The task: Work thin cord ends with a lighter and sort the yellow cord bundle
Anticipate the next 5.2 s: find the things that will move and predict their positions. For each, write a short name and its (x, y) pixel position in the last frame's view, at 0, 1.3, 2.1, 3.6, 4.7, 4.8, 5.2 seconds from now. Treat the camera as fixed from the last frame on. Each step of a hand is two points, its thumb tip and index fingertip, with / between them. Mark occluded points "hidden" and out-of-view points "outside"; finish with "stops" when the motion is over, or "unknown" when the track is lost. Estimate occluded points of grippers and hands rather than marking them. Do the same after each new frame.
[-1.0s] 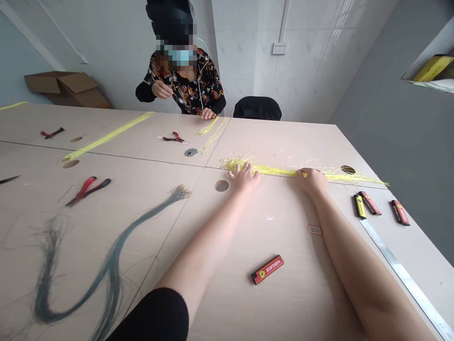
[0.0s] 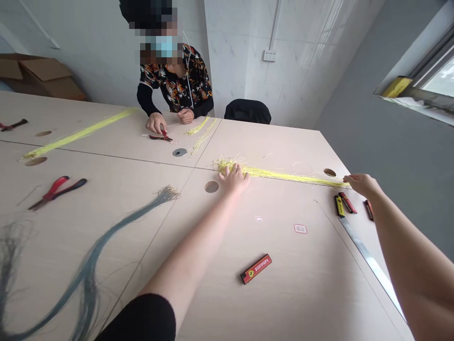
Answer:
yellow cord bundle: (277, 175) (280, 176) (280, 176) (280, 176) (284, 176) (283, 176) (292, 185)
left hand: (245, 173)/(240, 166) (245, 174)/(238, 166) (246, 172)/(238, 161) (244, 172)/(243, 175) (247, 172)/(247, 174) (248, 172)/(248, 174) (261, 185)/(266, 182)
right hand: (344, 177)/(342, 183) (354, 180)/(349, 182) (275, 176)/(270, 178) (309, 178)/(306, 183) (288, 322)/outside (294, 339)/outside (278, 301)/(275, 313)

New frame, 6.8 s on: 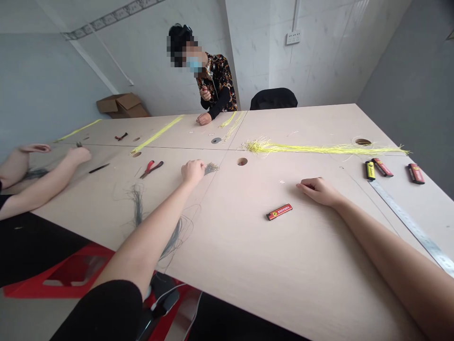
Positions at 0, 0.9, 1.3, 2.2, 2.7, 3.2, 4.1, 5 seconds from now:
yellow cord bundle: (312, 149) (312, 149) (312, 149) (306, 145) (300, 145) (301, 146) (303, 146) (293, 147)
left hand: (203, 167)/(204, 169) (204, 170)/(206, 171) (223, 168)/(225, 167) (256, 152)/(257, 147) (254, 154)/(259, 150) (254, 155)/(257, 149) stops
right hand: (297, 185)/(312, 192) (296, 187)/(309, 193) (296, 187)/(308, 194) (293, 174)/(296, 181) (266, 157)/(262, 152) (275, 153)/(274, 155) (281, 151)/(276, 154) (293, 152)/(293, 156)

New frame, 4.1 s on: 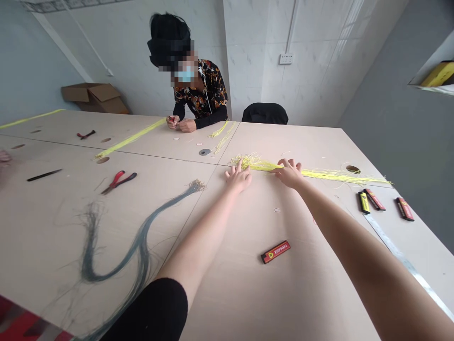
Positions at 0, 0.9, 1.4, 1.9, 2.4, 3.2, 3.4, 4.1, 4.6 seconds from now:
yellow cord bundle: (302, 172) (291, 172) (294, 172) stops
right hand: (277, 172)/(271, 174) (289, 175)/(288, 178) (309, 177)/(308, 180) (299, 178)/(295, 179) (311, 180)/(309, 182) (308, 175)/(295, 177) (315, 174)/(303, 177) (314, 174)/(299, 174) (307, 173)/(305, 178)

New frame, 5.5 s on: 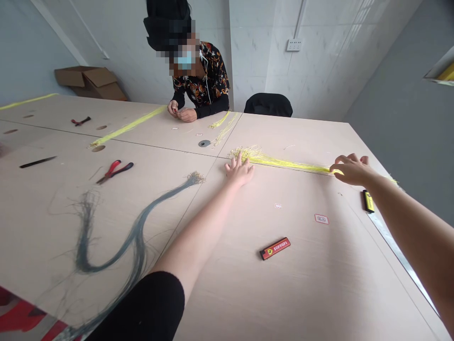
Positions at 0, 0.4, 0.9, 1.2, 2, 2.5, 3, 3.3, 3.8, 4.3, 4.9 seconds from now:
yellow cord bundle: (298, 166) (298, 166) (298, 166) (297, 166) (298, 167) (303, 168) (304, 167) (303, 167) (303, 167) (303, 166) (307, 168)
right hand: (334, 173)/(330, 174) (346, 174)/(344, 179) (366, 172)/(376, 182) (321, 167)/(319, 162) (266, 163)/(262, 161) (274, 165)/(270, 163) (273, 165)/(268, 162) (273, 165)/(268, 162) (273, 165)/(267, 162) (270, 165)/(268, 155) (283, 158)/(280, 163)

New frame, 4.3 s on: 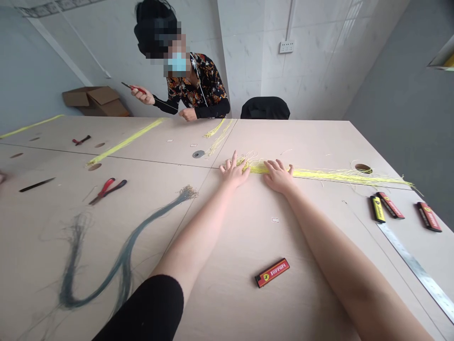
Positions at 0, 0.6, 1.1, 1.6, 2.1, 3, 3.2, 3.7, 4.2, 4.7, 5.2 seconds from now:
left hand: (249, 167)/(246, 161) (247, 167)/(246, 162) (248, 167)/(246, 163) (248, 168)/(246, 163) (250, 168)/(247, 162) (250, 168)/(247, 162) (250, 168)/(247, 162) (251, 170)/(253, 162) (255, 172)/(257, 170) stops
right hand: (266, 174)/(263, 163) (279, 165)/(277, 170) (277, 167)/(273, 166) (263, 160)/(261, 164) (263, 160)/(262, 163) (269, 163)/(265, 161) (267, 160)/(262, 159) (261, 164)/(259, 164) (263, 167)/(263, 167) (265, 166)/(263, 168) (264, 161)/(262, 165)

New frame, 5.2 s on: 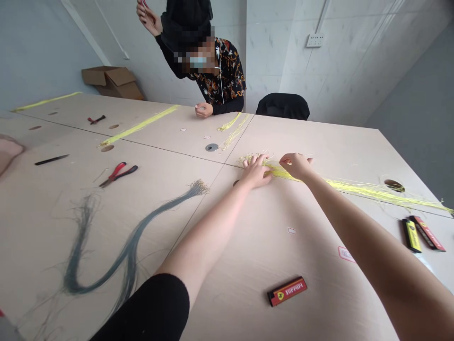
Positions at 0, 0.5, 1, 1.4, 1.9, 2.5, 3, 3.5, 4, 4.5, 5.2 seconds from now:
yellow cord bundle: (330, 184) (330, 183) (332, 183) (328, 183) (330, 184) (329, 183) (333, 185) (333, 183) (331, 184) (331, 184) (342, 186)

